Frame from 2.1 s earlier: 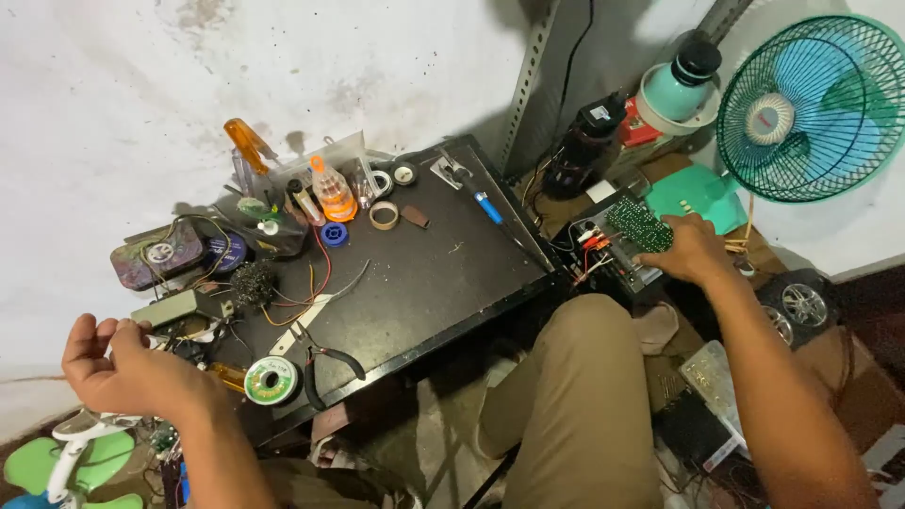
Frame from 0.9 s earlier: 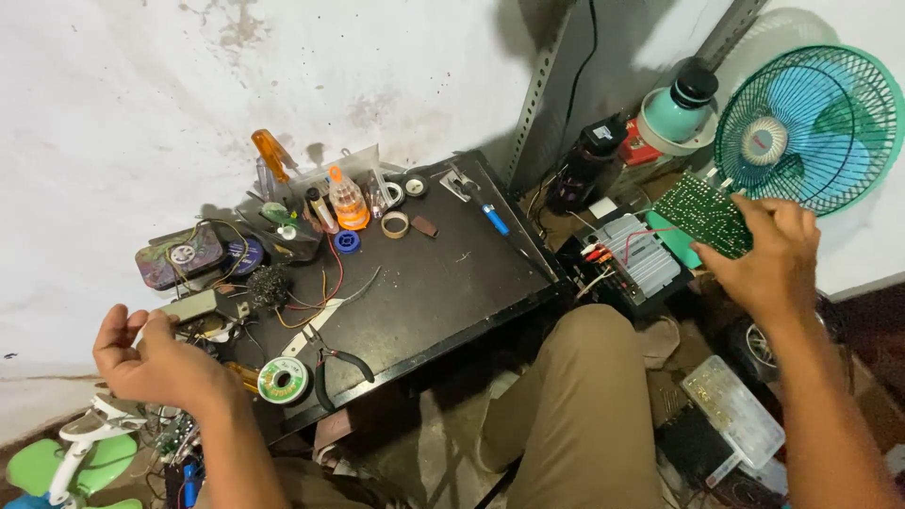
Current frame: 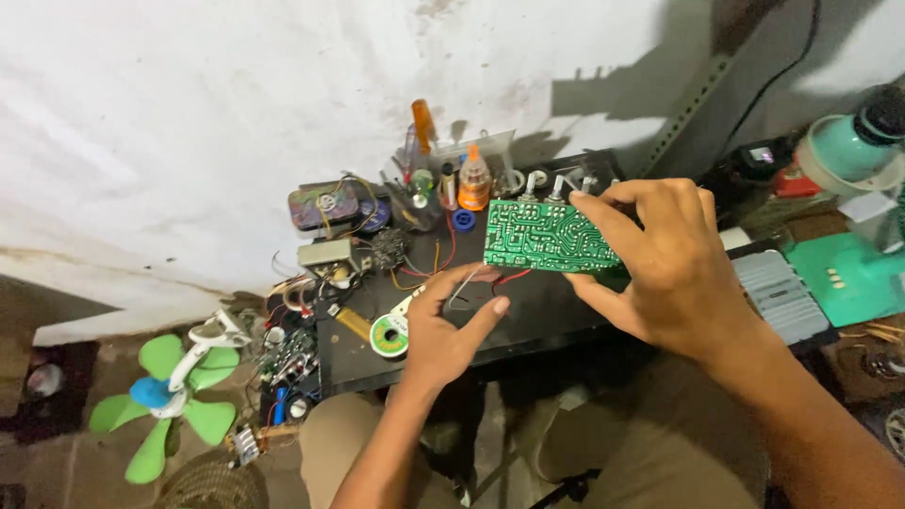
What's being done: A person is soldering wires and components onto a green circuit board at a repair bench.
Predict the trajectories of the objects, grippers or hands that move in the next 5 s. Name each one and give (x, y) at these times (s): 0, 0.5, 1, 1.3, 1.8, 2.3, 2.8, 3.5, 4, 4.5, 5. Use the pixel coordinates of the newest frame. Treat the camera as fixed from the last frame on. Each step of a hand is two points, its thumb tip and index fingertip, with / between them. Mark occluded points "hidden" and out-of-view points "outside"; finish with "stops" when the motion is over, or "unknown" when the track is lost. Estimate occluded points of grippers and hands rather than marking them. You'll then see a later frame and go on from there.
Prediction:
green circuit board: (554, 236) (566, 254) (547, 306) (525, 301) (501, 267) (491, 249) (503, 238) (533, 243) (534, 244) (530, 239) (525, 242)
thin brown tape roll: (515, 211) (515, 211) (515, 211) (515, 211) (515, 211) (515, 213) (529, 273) stops
left hand: (502, 297)/(492, 274) (481, 331)/(495, 268) (493, 287)/(483, 260) (531, 327)/(514, 279) (503, 305)/(476, 268) (487, 280)/(472, 263) (509, 267)/(478, 234) (521, 274)/(505, 235) (522, 271)/(508, 234) (526, 256)/(514, 226) (495, 271)/(496, 224)
right hand: (573, 268)/(583, 198) (588, 286)/(572, 213) (579, 323)/(548, 281) (553, 321)/(529, 281) (557, 215)/(556, 199) (521, 234)/(520, 225) (545, 281)/(537, 275) (573, 242)/(566, 237) (578, 244)/(571, 238) (576, 236)/(570, 232) (573, 237)/(568, 232)

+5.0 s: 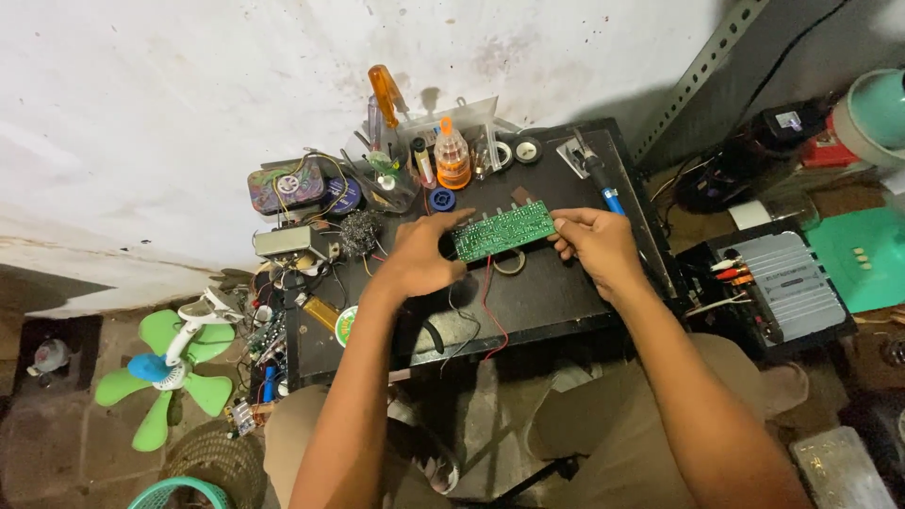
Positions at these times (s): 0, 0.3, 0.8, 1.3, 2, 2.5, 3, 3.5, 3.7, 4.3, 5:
green circuit board: (503, 230) (505, 231) (510, 226) (507, 230) (508, 230) (506, 212) (503, 222) stops
left hand: (464, 266)/(470, 211) (468, 265)/(471, 215) (474, 261)/(477, 207) (469, 263)/(474, 206) (469, 264)/(471, 203) (467, 253)/(452, 175) (461, 254)/(449, 186) (454, 237)/(456, 200) (450, 234)/(453, 201) (451, 238)/(457, 202) (456, 239)/(457, 197)
right hand: (559, 224)/(555, 216) (561, 226)/(556, 217) (566, 226)/(561, 215) (563, 235)/(558, 223) (557, 237)/(560, 217) (559, 228)/(567, 191) (555, 211)/(562, 194) (545, 199)/(553, 191) (542, 195)/(551, 191) (546, 192)/(554, 188) (550, 195)/(557, 184)

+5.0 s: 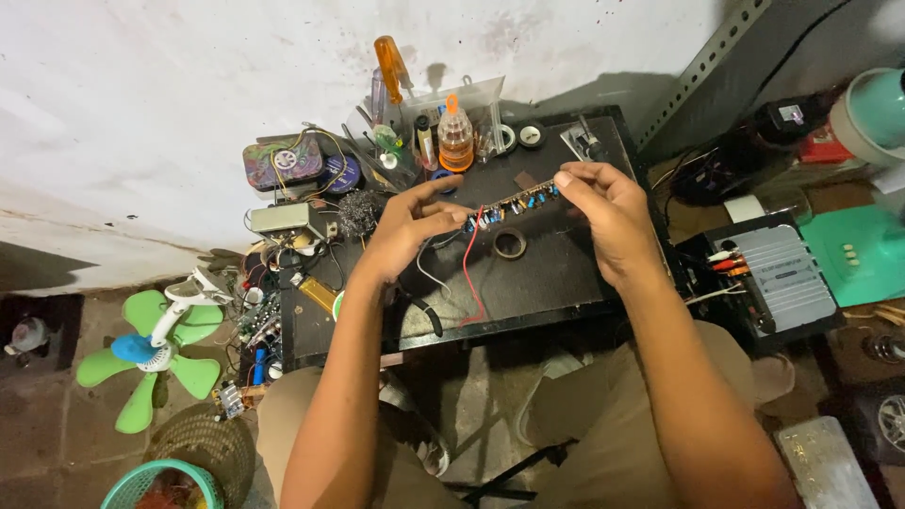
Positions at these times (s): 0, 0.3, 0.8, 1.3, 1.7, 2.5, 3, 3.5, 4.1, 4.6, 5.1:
green circuit board: (512, 205) (509, 199) (514, 200) (512, 206) (512, 209) (508, 213) (506, 213) (503, 213) (482, 218) (463, 222) (463, 222)
left hand: (462, 219)/(462, 177) (474, 236)/(459, 172) (480, 238)/(463, 160) (478, 246)/(463, 170) (477, 246)/(467, 169) (477, 246)/(472, 176) (476, 245)/(472, 176) (453, 221)/(450, 173) (340, 172)/(335, 140) (301, 159)/(289, 133) (300, 159)/(288, 133)
right hand: (559, 177)/(565, 167) (559, 187)/(565, 161) (532, 214)/(560, 159) (534, 217)/(558, 169) (535, 218)/(556, 174) (529, 227)/(556, 177) (532, 226)/(555, 179) (528, 233)/(556, 179) (542, 201)/(547, 179) (427, 220)/(429, 213) (402, 220)/(417, 228)

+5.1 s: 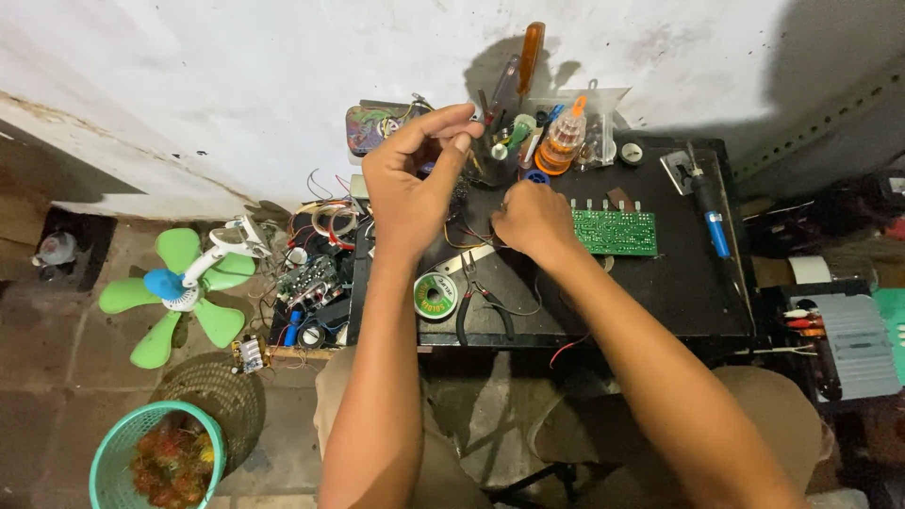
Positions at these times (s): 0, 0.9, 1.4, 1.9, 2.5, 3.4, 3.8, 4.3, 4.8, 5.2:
green circuit board: (612, 233) (612, 233) (612, 233) (612, 233) (612, 233) (612, 233) (612, 233) (612, 233) (612, 233) (650, 230)
short grey wire: (523, 245) (523, 245) (499, 242) (517, 232) (643, 297) (684, 281) (679, 291) (628, 282) hidden hidden
blue-handled soldering iron: (711, 213) (711, 213) (711, 213) (711, 213) (711, 213) (711, 213) (711, 213) (719, 216) (721, 204) (745, 208)
left hand: (468, 135)/(470, 105) (474, 135)/(477, 107) (471, 137)/(476, 107) (475, 139)/(480, 110) (604, 213)/(608, 211) (674, 290)/(679, 276) (673, 298)/(684, 289) (623, 291)/(624, 286) (619, 285)/(617, 279) (624, 294)/(623, 287)
right hand: (500, 213)/(512, 225) (532, 275)/(551, 271) (511, 250)/(516, 251) (549, 232)/(536, 228) (645, 312)/(632, 305) (711, 289)/(711, 273) (686, 284)/(680, 276) (722, 241)/(741, 221) (719, 221)/(744, 214) (655, 267)/(661, 209)

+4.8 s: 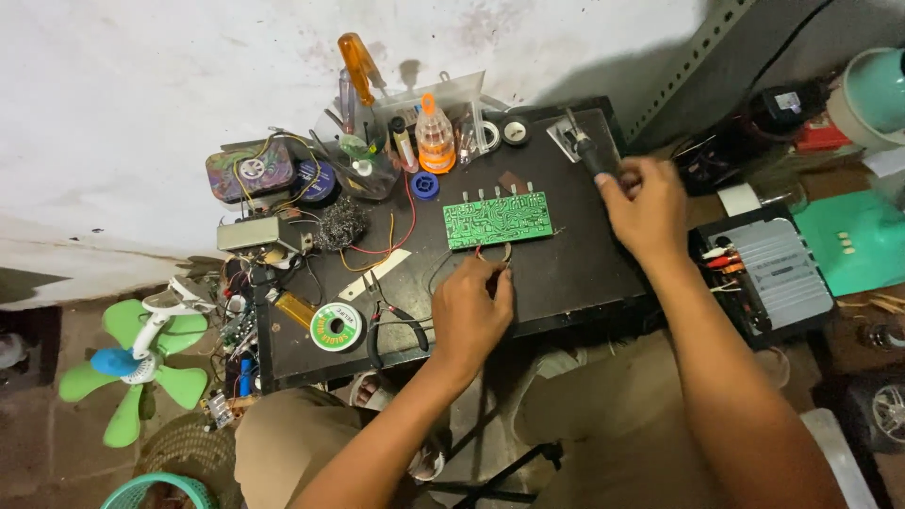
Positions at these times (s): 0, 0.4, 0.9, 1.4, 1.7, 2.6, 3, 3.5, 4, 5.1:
blue-handled soldering iron: (597, 167) (596, 173) (596, 173) (596, 173) (596, 176) (593, 174) (587, 164) (625, 222) (570, 302) (554, 303)
left hand: (505, 274)/(503, 268) (511, 282)/(510, 275) (482, 275)/(479, 271) (473, 272)/(472, 269) (476, 262)/(475, 262) (467, 248)/(472, 247) (469, 248)/(472, 248) (478, 250)/(478, 249) (486, 252)/(484, 250) (487, 250)/(488, 247)
right hand: (600, 183)/(624, 171) (542, 246)/(535, 187) (526, 261)/(547, 214) (515, 265)/(544, 223) (584, 201)/(613, 177) (618, 186)/(588, 195) (612, 170)/(592, 178) (638, 210)/(627, 217) (555, 300)/(565, 276) (538, 301)/(551, 288)

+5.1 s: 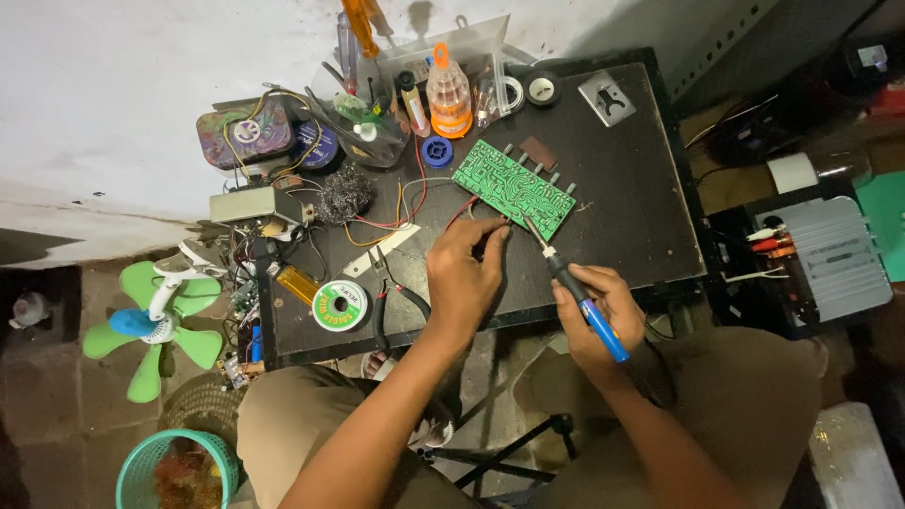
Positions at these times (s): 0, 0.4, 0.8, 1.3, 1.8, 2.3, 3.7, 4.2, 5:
short grey wire: (508, 221) (508, 220) (506, 219) (562, 274) (569, 281) hidden (502, 220) stops
blue-handled soldering iron: (578, 294) (569, 300) (578, 297) (621, 283) (618, 283) (629, 245) (592, 267) (596, 257) (568, 279)
left hand: (504, 228)/(506, 225) (504, 230)/(506, 225) (503, 227)/(504, 222) (555, 277)/(559, 276) (557, 282)/(566, 281) (511, 255)/(513, 251) (495, 227)/(497, 224) stops
right hand: (560, 288)/(575, 274) (553, 291)/(565, 278) (564, 288)/(575, 275) (601, 277)/(607, 253) (584, 280)/(604, 255) (572, 252)/(619, 210) (581, 269)/(587, 233) (577, 257)/(577, 231) (557, 280)/(558, 247)

